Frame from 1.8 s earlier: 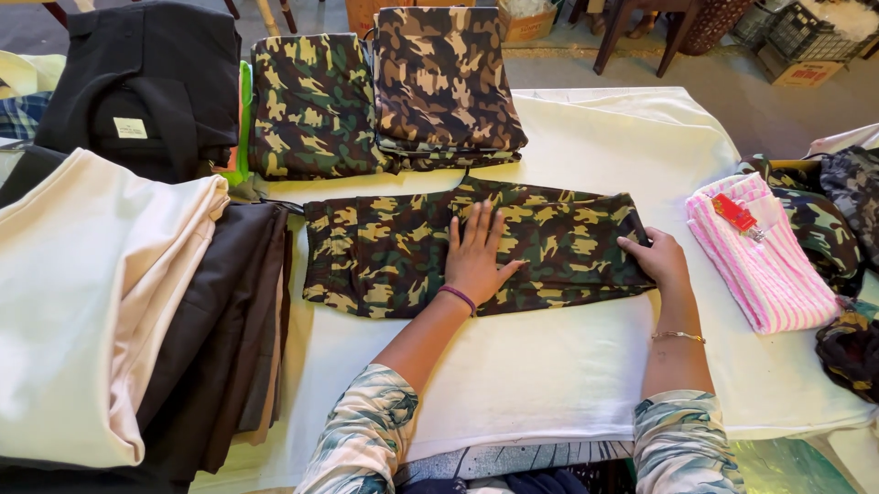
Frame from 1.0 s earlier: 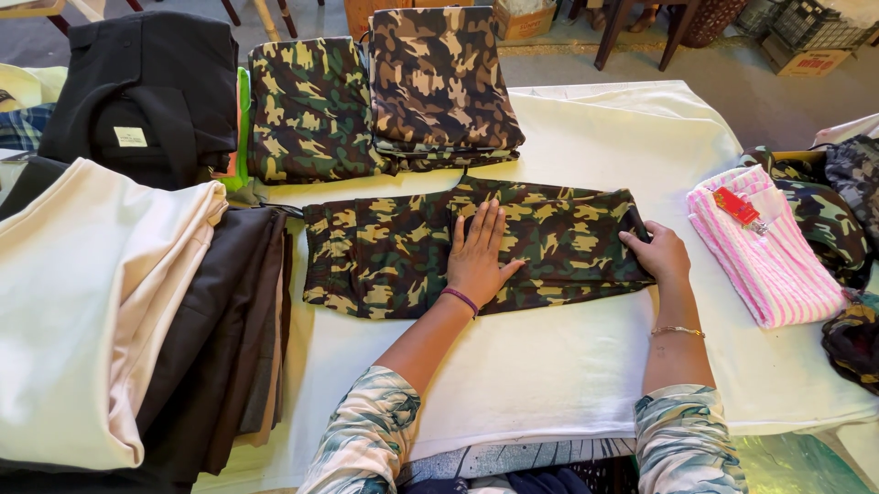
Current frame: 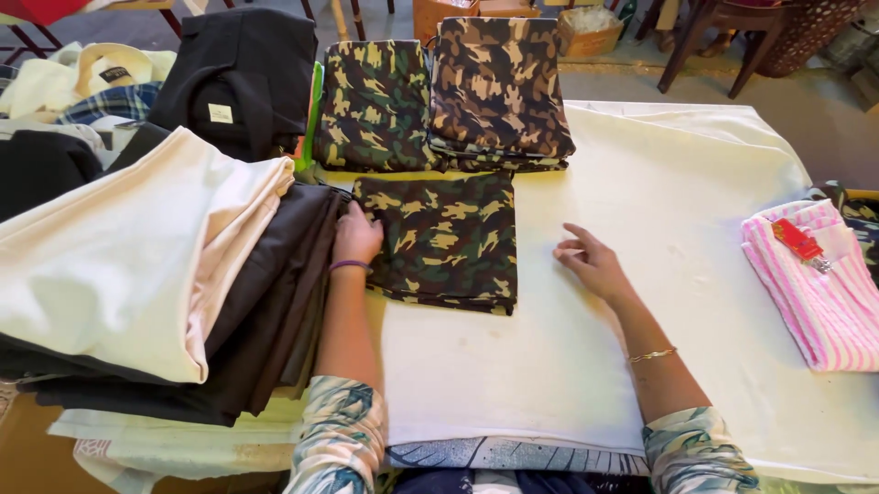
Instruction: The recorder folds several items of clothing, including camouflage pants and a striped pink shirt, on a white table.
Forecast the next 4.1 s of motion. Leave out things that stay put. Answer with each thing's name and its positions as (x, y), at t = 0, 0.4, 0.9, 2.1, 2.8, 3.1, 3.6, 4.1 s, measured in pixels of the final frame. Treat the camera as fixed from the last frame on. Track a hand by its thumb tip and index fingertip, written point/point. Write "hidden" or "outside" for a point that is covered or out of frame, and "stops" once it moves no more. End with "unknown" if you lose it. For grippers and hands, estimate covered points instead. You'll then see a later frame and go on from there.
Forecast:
green camouflage pants: (439, 243) (458, 236) (532, 263) (512, 263) (514, 275) (536, 285) (517, 56) (520, 64)
left hand: (384, 217)/(356, 201) (420, 222)/(395, 208) (490, 246)/(460, 200) (443, 214)/(417, 211) (472, 276)/(457, 220) (492, 277)/(490, 215) (480, 45)/outside (522, 96)/(519, 58)
right hand: (555, 250)/(563, 224) (516, 282)/(519, 224) (561, 253)/(568, 222) (586, 233)/(586, 227) (536, 258)/(533, 234) (559, 269)/(551, 233) (562, 59)/(582, 29) (491, 214)/(492, 183)

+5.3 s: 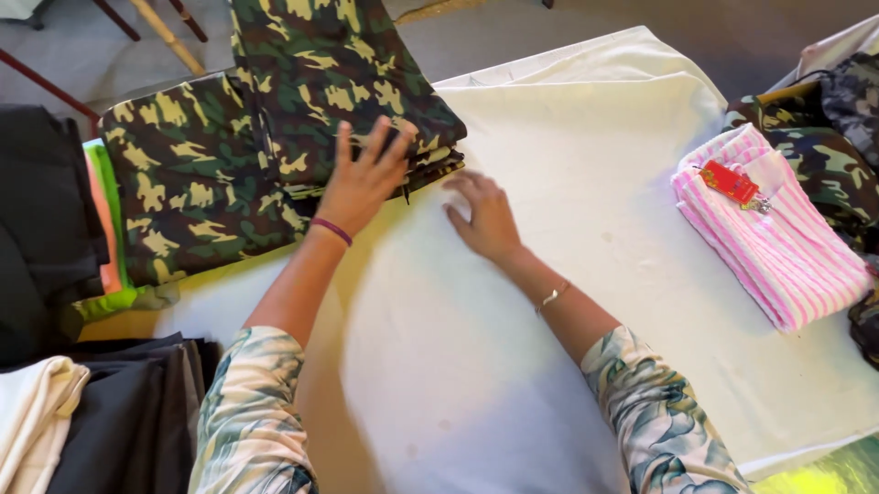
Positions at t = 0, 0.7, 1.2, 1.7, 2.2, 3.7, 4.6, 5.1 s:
green camouflage pants: (343, 89) (328, 64) (356, 73) (369, 67) (367, 72) stops
blue-green camouflage pants with pale patches: (821, 167) (821, 167) (821, 167) (821, 167) (821, 167) (821, 167) (821, 167) (817, 149)
left hand: (400, 177)/(404, 166) (350, 137)/(357, 109) (392, 181)/(399, 147) (408, 52)/outside (451, 76)/(447, 27) (387, 493)/(367, 440) outside (442, 479)/(437, 448)
right hand: (446, 213)/(443, 190) (452, 171)/(450, 167) (467, 188)/(470, 181) (472, 185)/(474, 177) (470, 190)/(472, 167) (520, 228)/(526, 192) (762, 198)/(760, 187) (814, 185)/(824, 183)

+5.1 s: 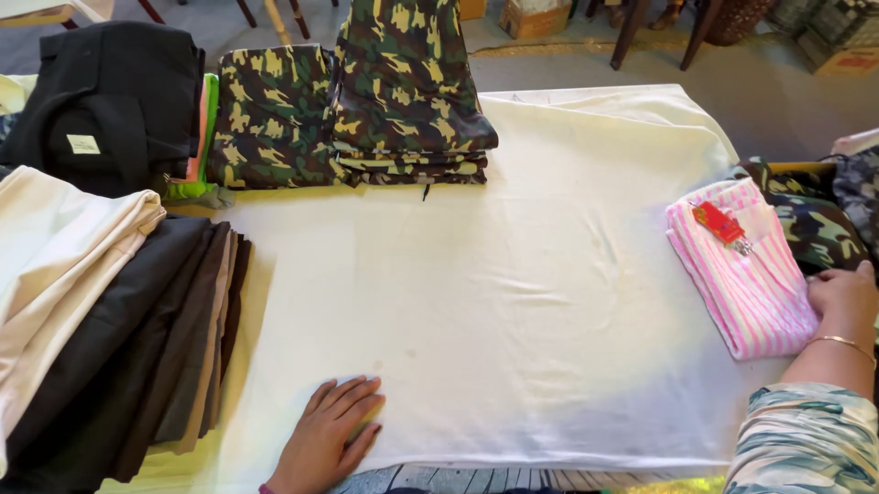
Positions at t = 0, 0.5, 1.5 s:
blue-green camouflage pants with pale patches: (821, 233) (845, 226) (560, 259)
left hand: (374, 425)/(379, 399) (377, 420)/(382, 392) (385, 406)/(389, 366)
right hand: (815, 269)/(826, 269) (863, 109)/(876, 107) (623, 229)/(625, 227)

